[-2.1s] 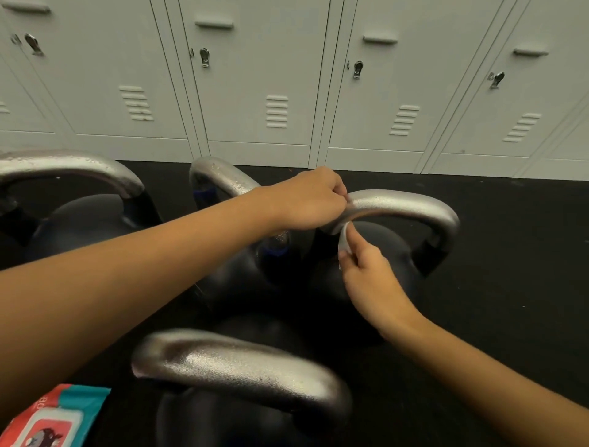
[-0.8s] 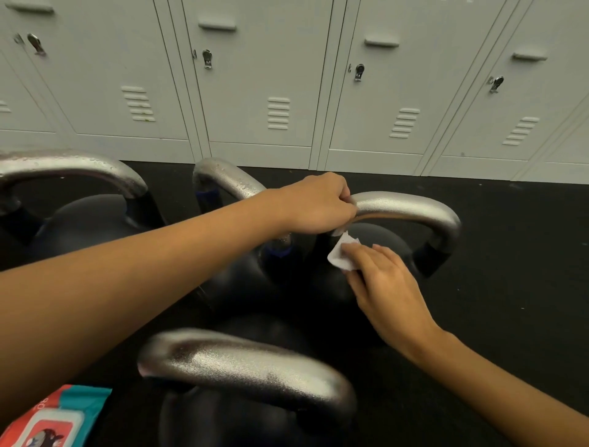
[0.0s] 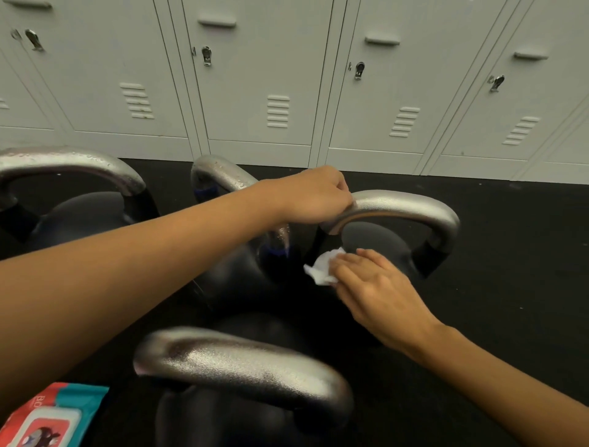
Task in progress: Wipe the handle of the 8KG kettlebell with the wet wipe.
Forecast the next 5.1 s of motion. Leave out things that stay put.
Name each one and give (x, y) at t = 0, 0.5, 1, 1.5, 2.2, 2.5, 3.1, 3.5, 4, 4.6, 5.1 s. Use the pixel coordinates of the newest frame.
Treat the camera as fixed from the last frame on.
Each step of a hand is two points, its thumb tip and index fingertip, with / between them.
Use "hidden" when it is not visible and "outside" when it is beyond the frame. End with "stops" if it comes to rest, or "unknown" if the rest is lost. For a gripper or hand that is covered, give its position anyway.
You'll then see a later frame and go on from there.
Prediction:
white wet wipe: (324, 267) (421, 168) (383, 197) (402, 178) (413, 172) (389, 199) (328, 219) (417, 211) (385, 215) (338, 212) (406, 207)
left hand: (348, 196)/(347, 207) (329, 191)/(344, 194) (369, 182)/(373, 187) (379, 158)/(389, 141) (391, 176)/(388, 180) (381, 184)/(365, 169) (330, 157)/(330, 146) (344, 190)/(358, 178) (325, 203)/(330, 180) (314, 188)/(341, 178) (331, 215)/(340, 200)
right hand: (339, 280)/(336, 277) (443, 171)/(427, 153) (396, 206)/(377, 187) (424, 175)/(426, 152) (450, 144)/(448, 144) (417, 183)/(424, 155) (353, 233)/(327, 218) (413, 226)/(404, 185) (381, 184)/(393, 211) (325, 242)/(324, 230) (406, 220)/(398, 189)

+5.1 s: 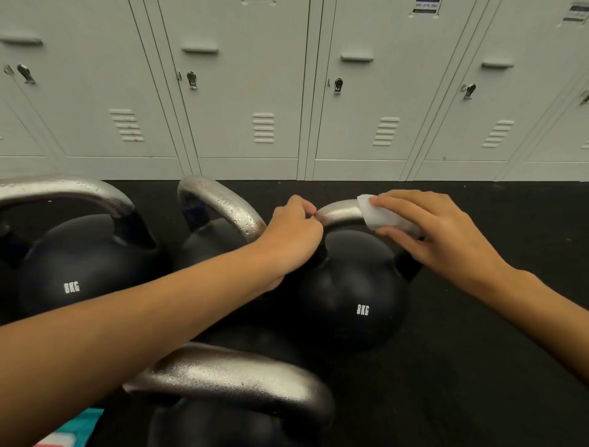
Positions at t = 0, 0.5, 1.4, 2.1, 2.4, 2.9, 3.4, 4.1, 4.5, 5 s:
white wet wipe: (381, 215) (339, 214) (384, 224) (363, 209) (418, 228) (419, 266) (427, 242) (323, 208) (318, 212) (322, 216)
left hand: (312, 225)/(320, 211) (317, 238)/(317, 216) (325, 240)/(324, 220) (340, 249)/(324, 221) (344, 259)/(323, 223) (347, 253)/(325, 223) (348, 255)/(324, 222) (292, 197)/(304, 163) (267, 198)/(279, 158) (287, 205)/(301, 180)
right hand: (381, 226)/(373, 198) (337, 225)/(327, 197) (379, 189)/(380, 224) (371, 227)/(361, 194) (409, 241)/(416, 203) (408, 263)/(411, 236) (435, 229)/(413, 215) (325, 197)/(332, 202) (297, 255)/(290, 240) (324, 217)/(321, 202)

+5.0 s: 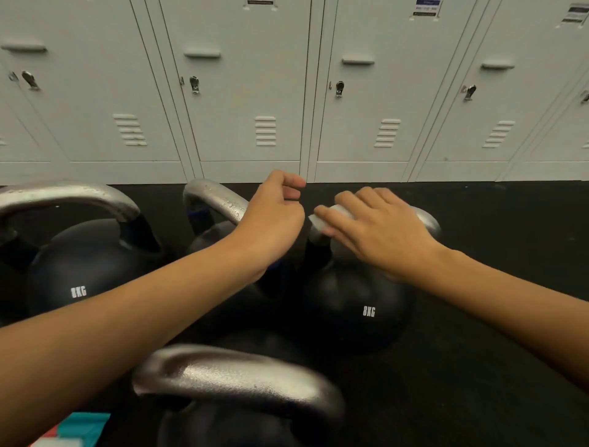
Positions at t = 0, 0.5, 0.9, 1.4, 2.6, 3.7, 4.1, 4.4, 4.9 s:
white wet wipe: (327, 218) (405, 216) (424, 240) (367, 209) (343, 215) (399, 209) (430, 240) (381, 204) (431, 239)
left hand: (292, 207)/(306, 183) (315, 255)/(322, 227) (321, 253)/(324, 227) (321, 252)/(323, 230) (332, 253)/(326, 231) (344, 257)/(326, 235) (344, 258)/(327, 237) (345, 259)/(324, 233) (345, 259)/(320, 229)
right hand: (329, 219)/(325, 204) (402, 197)/(398, 223) (430, 211)/(402, 239) (376, 200)/(372, 208) (352, 220)/(336, 191) (406, 215)/(391, 197) (444, 232)/(424, 211) (393, 209)/(380, 191) (418, 244)/(431, 209)

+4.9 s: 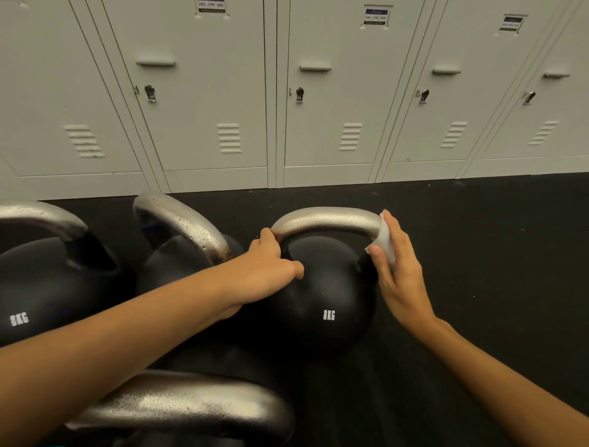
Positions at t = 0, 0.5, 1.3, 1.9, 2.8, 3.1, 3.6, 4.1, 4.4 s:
white wet wipe: (383, 240) (320, 219) (383, 237) (369, 232) (383, 258) (347, 220) (342, 228) (284, 231) (327, 215)
left hand: (301, 265)/(279, 236) (304, 268)/(277, 232) (303, 268)/(267, 224) (301, 270)/(265, 223) (303, 272)/(276, 230) (309, 275)/(280, 230) (296, 270)/(281, 237) (298, 268)/(284, 230) (297, 270)/(279, 227)
right hand: (371, 245)/(381, 211) (338, 232)/(305, 207) (399, 203)/(357, 209) (366, 198)/(342, 217) (392, 253)/(375, 242) (344, 230)/(342, 206) (349, 233)/(341, 210) (292, 237)/(278, 219) (318, 215)/(311, 205)

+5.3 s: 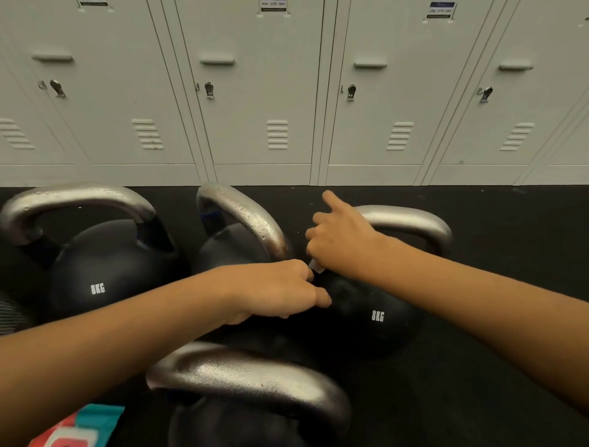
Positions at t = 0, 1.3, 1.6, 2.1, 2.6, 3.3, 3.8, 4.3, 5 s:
white wet wipe: (316, 265) (409, 231) (340, 223) (421, 223) (433, 281) (348, 220) (367, 220) (346, 233) (326, 249)
left hand: (333, 297)/(321, 288) (348, 271)/(336, 250) (353, 273)/(331, 236) (347, 272)/(337, 248) (349, 273)/(337, 247) (342, 204)/(326, 170) (368, 192)/(364, 215) (344, 214)/(351, 221) (324, 229)/(336, 239)
right hand: (312, 258)/(316, 248) (416, 199)/(419, 231) (353, 227)/(347, 212) (438, 216)/(412, 218) (436, 282)/(441, 252) (348, 222)/(336, 197) (411, 201)/(399, 211) (411, 199)/(405, 223) (411, 198)/(409, 228)

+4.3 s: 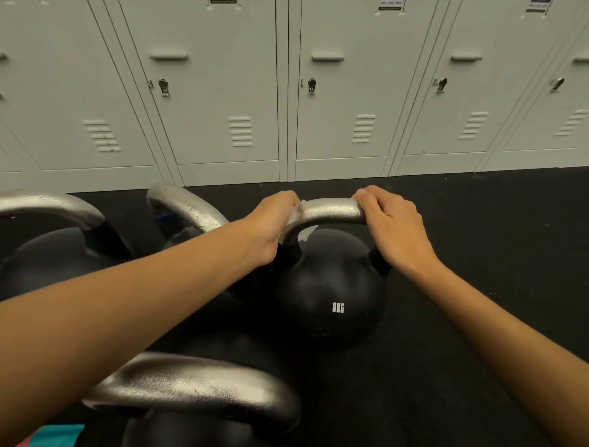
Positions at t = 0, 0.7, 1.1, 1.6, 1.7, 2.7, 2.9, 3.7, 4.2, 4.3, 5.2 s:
white wet wipe: (302, 228) (286, 245) (285, 242) (333, 202) (319, 208) (367, 214) (358, 214) (352, 217) (394, 246) (388, 221) (275, 254)
left hand: (299, 209)/(307, 215) (282, 225)/(296, 234) (292, 218)/(307, 235) (322, 192)/(335, 194) (344, 194)/(346, 188) (378, 220)/(382, 176) (371, 226)/(363, 178) (312, 273)/(285, 243) (311, 275)/(295, 257) (309, 277)/(293, 255) (277, 286)/(273, 294)
right hand: (362, 190)/(359, 214) (361, 189)/(363, 219) (361, 190)/(361, 220) (433, 179)/(401, 191) (434, 178)/(403, 188) (423, 181)/(406, 179) (378, 200)/(367, 184) (362, 209)/(351, 191) (405, 236)/(379, 237) (402, 210)/(389, 239) (281, 253)/(276, 250)

